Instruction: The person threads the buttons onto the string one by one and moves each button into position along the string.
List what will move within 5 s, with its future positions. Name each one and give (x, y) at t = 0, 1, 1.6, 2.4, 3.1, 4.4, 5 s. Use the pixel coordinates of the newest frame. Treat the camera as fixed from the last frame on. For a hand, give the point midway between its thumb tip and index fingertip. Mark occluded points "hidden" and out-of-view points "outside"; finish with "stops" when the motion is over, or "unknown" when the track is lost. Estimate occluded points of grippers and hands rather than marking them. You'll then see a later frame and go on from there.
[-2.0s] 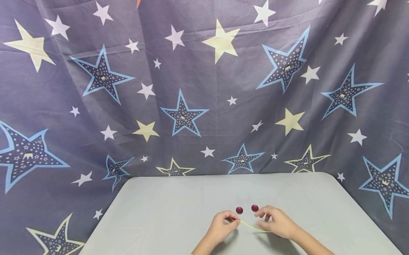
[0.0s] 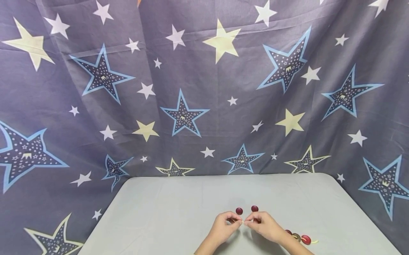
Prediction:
dark red button: (239, 211) (239, 211) (239, 210) (236, 209) (231, 207) (233, 213) (238, 215)
left hand: (238, 220) (235, 211) (235, 210) (233, 209) (227, 207) (231, 212) (235, 214)

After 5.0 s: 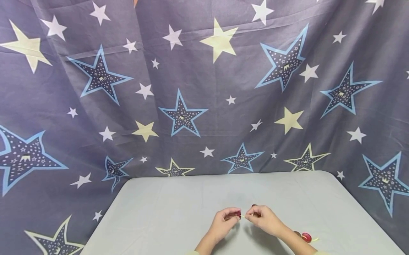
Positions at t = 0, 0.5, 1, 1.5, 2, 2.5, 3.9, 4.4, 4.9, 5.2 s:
dark red button: (238, 214) (240, 215) (240, 215) (241, 214) (242, 213) (243, 213) (244, 216) (245, 218) stops

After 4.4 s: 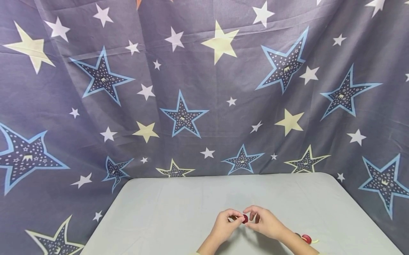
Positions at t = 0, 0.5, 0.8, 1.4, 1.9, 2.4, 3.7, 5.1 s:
dark red button: (245, 219) (246, 220) (247, 221) (250, 224) (253, 226) (257, 227) (265, 230) (273, 230)
pale yellow string: (246, 219) (245, 219) (244, 220) (246, 222) (247, 224) (249, 225) (253, 227) (257, 228)
right hand: (240, 218) (241, 221) (243, 222) (246, 224) (248, 226) (252, 228) (260, 230) (268, 230)

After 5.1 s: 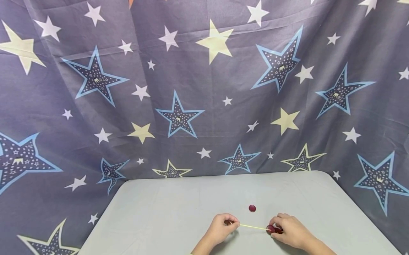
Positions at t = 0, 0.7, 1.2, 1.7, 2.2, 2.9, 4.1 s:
pale yellow string: (254, 227) (254, 228) (254, 229) (254, 229) (252, 227) (247, 221) (250, 221)
left hand: (235, 223) (236, 223) (237, 222) (238, 221) (240, 219) (241, 219) (243, 218)
right hand: (265, 230) (265, 232) (263, 229) (254, 219) (246, 219) (242, 221) (247, 221)

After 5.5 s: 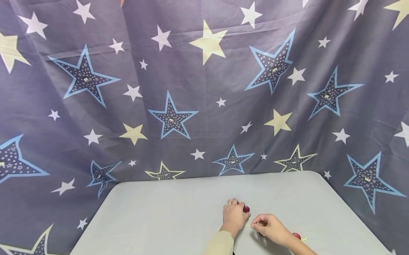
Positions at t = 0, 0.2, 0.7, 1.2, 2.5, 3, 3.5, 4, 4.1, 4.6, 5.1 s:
dark red button: (246, 209) (246, 210) (244, 207) (243, 206) (225, 213) (218, 216) (216, 216) (218, 218) (219, 218) (227, 221) (230, 222)
pale yellow string: (249, 225) (249, 226) (248, 224) (247, 224) (241, 222) (239, 222) (237, 222) stops
left hand: (242, 208) (243, 209) (241, 207) (240, 206) (222, 213) (216, 216) (213, 216) (216, 217) (217, 218) (224, 220) (227, 221)
right hand: (247, 225) (247, 225) (246, 223) (245, 222) (239, 222) (237, 222) (235, 221) stops

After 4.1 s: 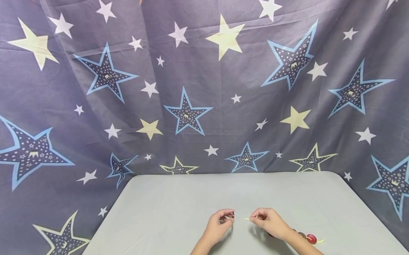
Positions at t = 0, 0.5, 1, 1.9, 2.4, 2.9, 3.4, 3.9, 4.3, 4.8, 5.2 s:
dark red button: (232, 215) (240, 218) (243, 219) (246, 219) (247, 219) (247, 218) (248, 218) (249, 220) (249, 220) (250, 222) (252, 223)
pale yellow string: (248, 219) (247, 220) (248, 220) (250, 221) (250, 221) (258, 226) (260, 227) (261, 230) (260, 231) (259, 232) hidden
left hand: (230, 214) (237, 216) (240, 218) (243, 218) stops

